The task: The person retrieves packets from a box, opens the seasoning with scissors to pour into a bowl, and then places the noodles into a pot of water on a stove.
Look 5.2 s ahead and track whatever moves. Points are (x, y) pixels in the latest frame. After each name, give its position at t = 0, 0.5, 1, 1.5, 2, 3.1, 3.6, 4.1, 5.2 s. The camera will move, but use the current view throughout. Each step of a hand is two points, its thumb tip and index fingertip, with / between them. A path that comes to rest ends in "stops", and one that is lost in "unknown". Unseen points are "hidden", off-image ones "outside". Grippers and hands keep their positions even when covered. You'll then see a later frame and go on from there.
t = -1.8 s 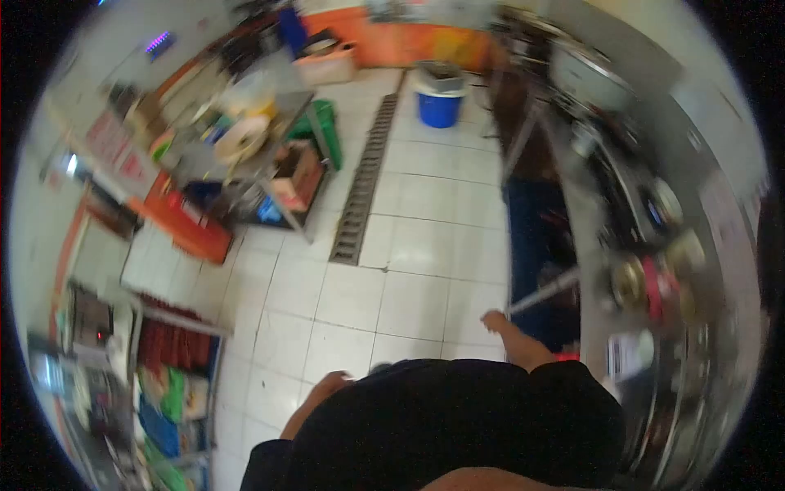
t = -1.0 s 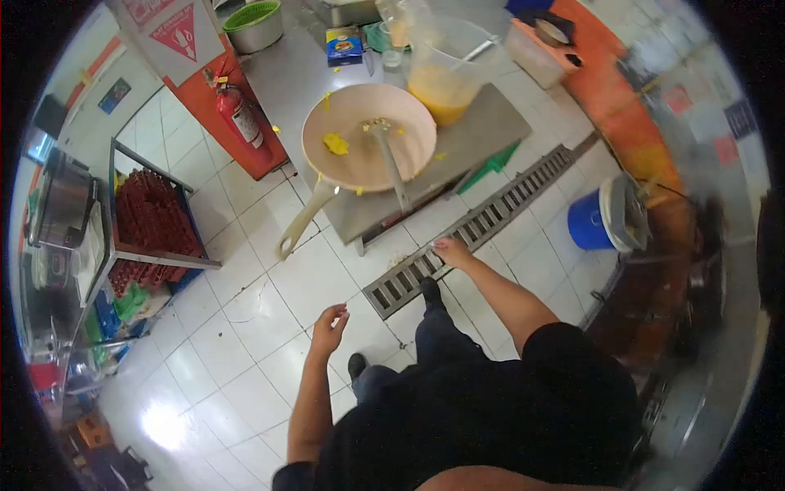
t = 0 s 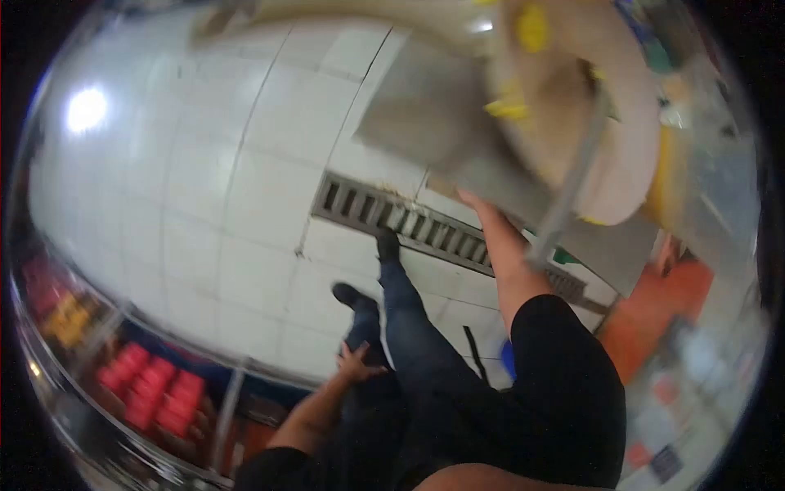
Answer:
white and red instant noodle packet: hidden hidden hidden hidden (440, 283) outside outside outside outside
left hand: (386, 370)/(365, 342) (368, 354)/(352, 341) (369, 348)/(351, 335) (370, 350)/(353, 336) (342, 390)/(334, 378) outside outside outside outside
right hand: (467, 171)/(478, 163) (477, 154)/(491, 145) (470, 147)/(488, 141) (486, 159)/(496, 162) (460, 289)/(435, 255) outside outside outside outside

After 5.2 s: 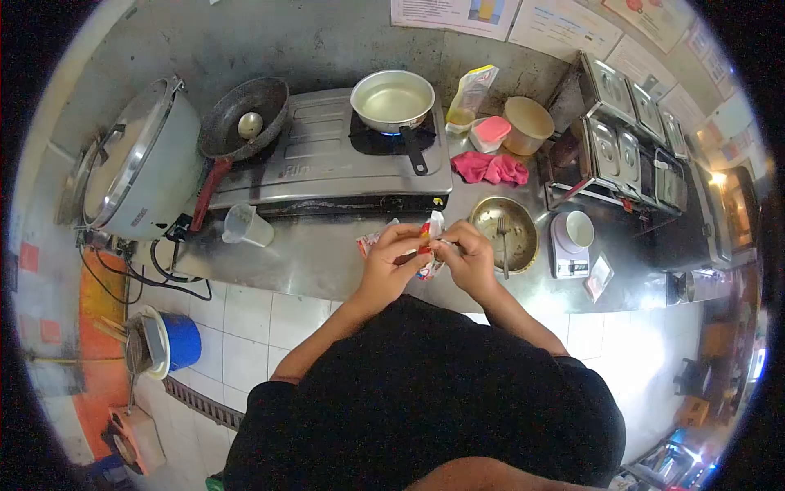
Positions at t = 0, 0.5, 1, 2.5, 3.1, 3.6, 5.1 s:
white and red instant noodle packet: (429, 245) (449, 294) (447, 269) (465, 271) (463, 272) (390, 261) (271, 218)
white and red instant noodle packet: (374, 242) (374, 242) (374, 242) (374, 242) (374, 242) hidden (241, 205)
left hand: (427, 257)/(433, 240) (443, 295)/(442, 288) (419, 244)/(423, 241) (428, 246)/(448, 240) (424, 248)/(437, 245) (354, 246)/(377, 232) (317, 230)/(323, 223)
right hand: (431, 249)/(435, 240) (455, 294)/(463, 296) (462, 263)/(464, 249) (467, 276)/(471, 259) (481, 237)/(480, 236) (458, 240)/(455, 230) (324, 251)/(329, 213)

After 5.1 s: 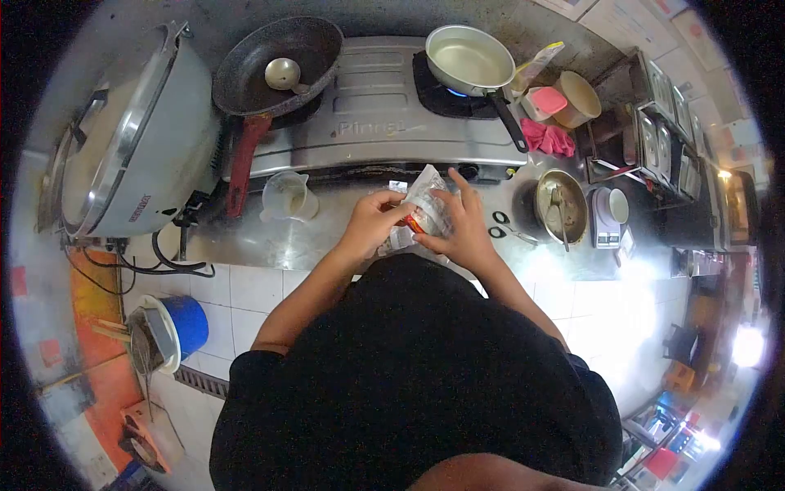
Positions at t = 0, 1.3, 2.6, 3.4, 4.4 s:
white and red instant noodle packet: (426, 204) (453, 237) (423, 233) (421, 227) (420, 241)
left hand: (411, 207)/(412, 197) (446, 235)/(440, 229) (399, 197)/(405, 198) (402, 196)/(406, 197) (412, 205)/(418, 203)
right hand: (424, 233)/(437, 190) (455, 220)/(459, 222) (435, 230)/(440, 212) (433, 206)/(443, 191) (439, 225)/(430, 213)

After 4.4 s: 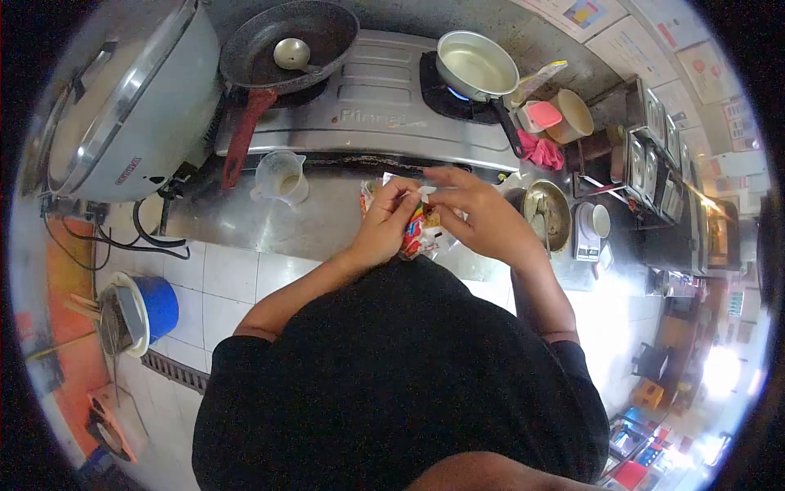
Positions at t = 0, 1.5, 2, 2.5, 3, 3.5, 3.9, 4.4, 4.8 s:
white and red instant noodle packet: (370, 194) (370, 194) (370, 194) (370, 194) (381, 200) (388, 203) (400, 209) (413, 217) (420, 234)
white and red instant noodle packet: (423, 226) (430, 231) (426, 229) (429, 230) (377, 204) (351, 227) (351, 223) (349, 208) (349, 208)
orange and black seasoning sachets: hidden hidden (470, 191) (484, 193) (487, 222) stops
left hand: (415, 193)/(420, 192) (407, 202)/(424, 223) (394, 198)/(419, 216) (391, 197)/(410, 209) (341, 172)/(374, 180) (337, 197)/(338, 212) (360, 190)/(354, 178) (409, 248)/(415, 203) (405, 252)/(403, 211)
right hand: (442, 213)/(433, 201) (443, 229)/(440, 222) (464, 204)/(464, 193) (486, 205)/(485, 199) (500, 215)/(499, 207) (389, 196)/(384, 172) (416, 213)/(407, 207) (435, 244)/(433, 224) (441, 220)/(437, 209)

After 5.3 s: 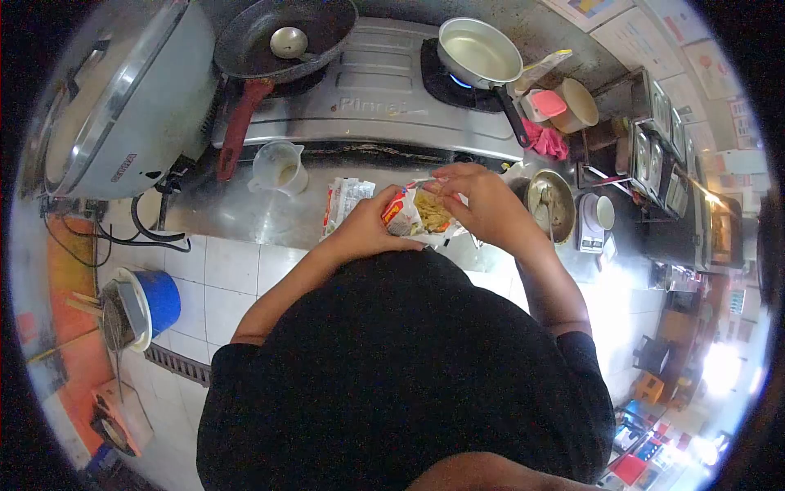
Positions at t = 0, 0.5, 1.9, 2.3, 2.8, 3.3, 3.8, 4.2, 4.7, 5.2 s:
white and red instant noodle packet: (421, 214) (422, 209) (437, 208) (412, 184) (407, 182) (422, 178) (429, 170) stops
white and red instant noodle packet: (437, 214) (437, 214) (437, 214) (437, 214) (442, 211) (443, 217) (449, 196) (447, 186) (455, 198) (456, 229)
orange and black seasoning sachets: hidden (433, 178) (458, 163) (501, 197) (500, 209) stops
left hand: (417, 245)/(407, 197) (418, 241)/(407, 192) (419, 242)/(404, 188) (405, 222)/(388, 181) (400, 196)/(378, 169) (408, 197)/(403, 162) (435, 194)/(433, 183) (436, 191)/(433, 183) (439, 200)/(445, 191) (439, 225)/(435, 221)
right hand: (445, 202)/(437, 194) (454, 188)/(449, 182) (486, 166)/(484, 161) (516, 192)/(515, 182) (437, 194)/(445, 185) (439, 199)/(440, 198) (454, 197)/(451, 184) (448, 194)/(452, 182) (453, 198)/(456, 199) (468, 232)/(467, 232)

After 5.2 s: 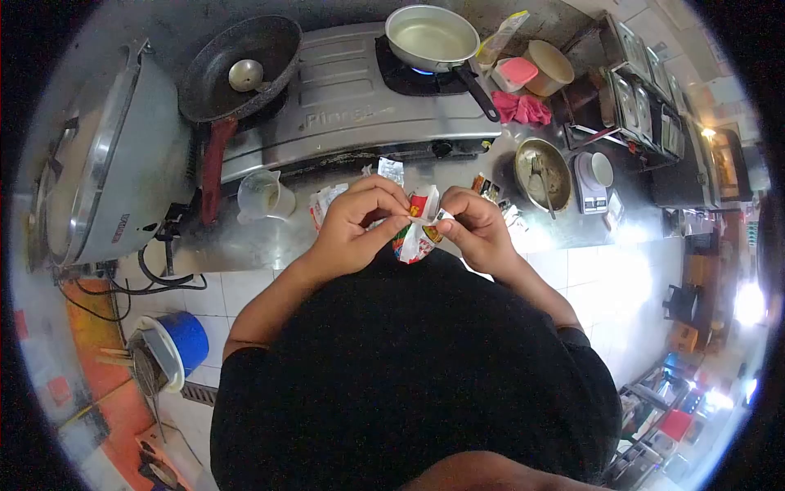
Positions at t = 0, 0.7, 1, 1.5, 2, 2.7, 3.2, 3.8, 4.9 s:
white and red instant noodle packet: (418, 226) (393, 224) (387, 237) (393, 251) (405, 238) (407, 234) (412, 229) (408, 234) (415, 245)
left hand: (407, 224)/(403, 221) (381, 183)/(387, 183) (385, 190)/(390, 188) (391, 190)/(396, 191) (384, 190)/(421, 190) (384, 256)/(432, 209) (392, 252)/(428, 202) (387, 250)/(431, 207) (384, 266)/(437, 227)
right hand: (439, 225)/(439, 225) (419, 243)/(418, 228) (426, 196)/(441, 176) (422, 223)/(415, 207) (423, 210)/(423, 214) (427, 226)/(418, 217) (427, 227)/(419, 217) (421, 226)/(408, 215) (429, 242)/(417, 232)

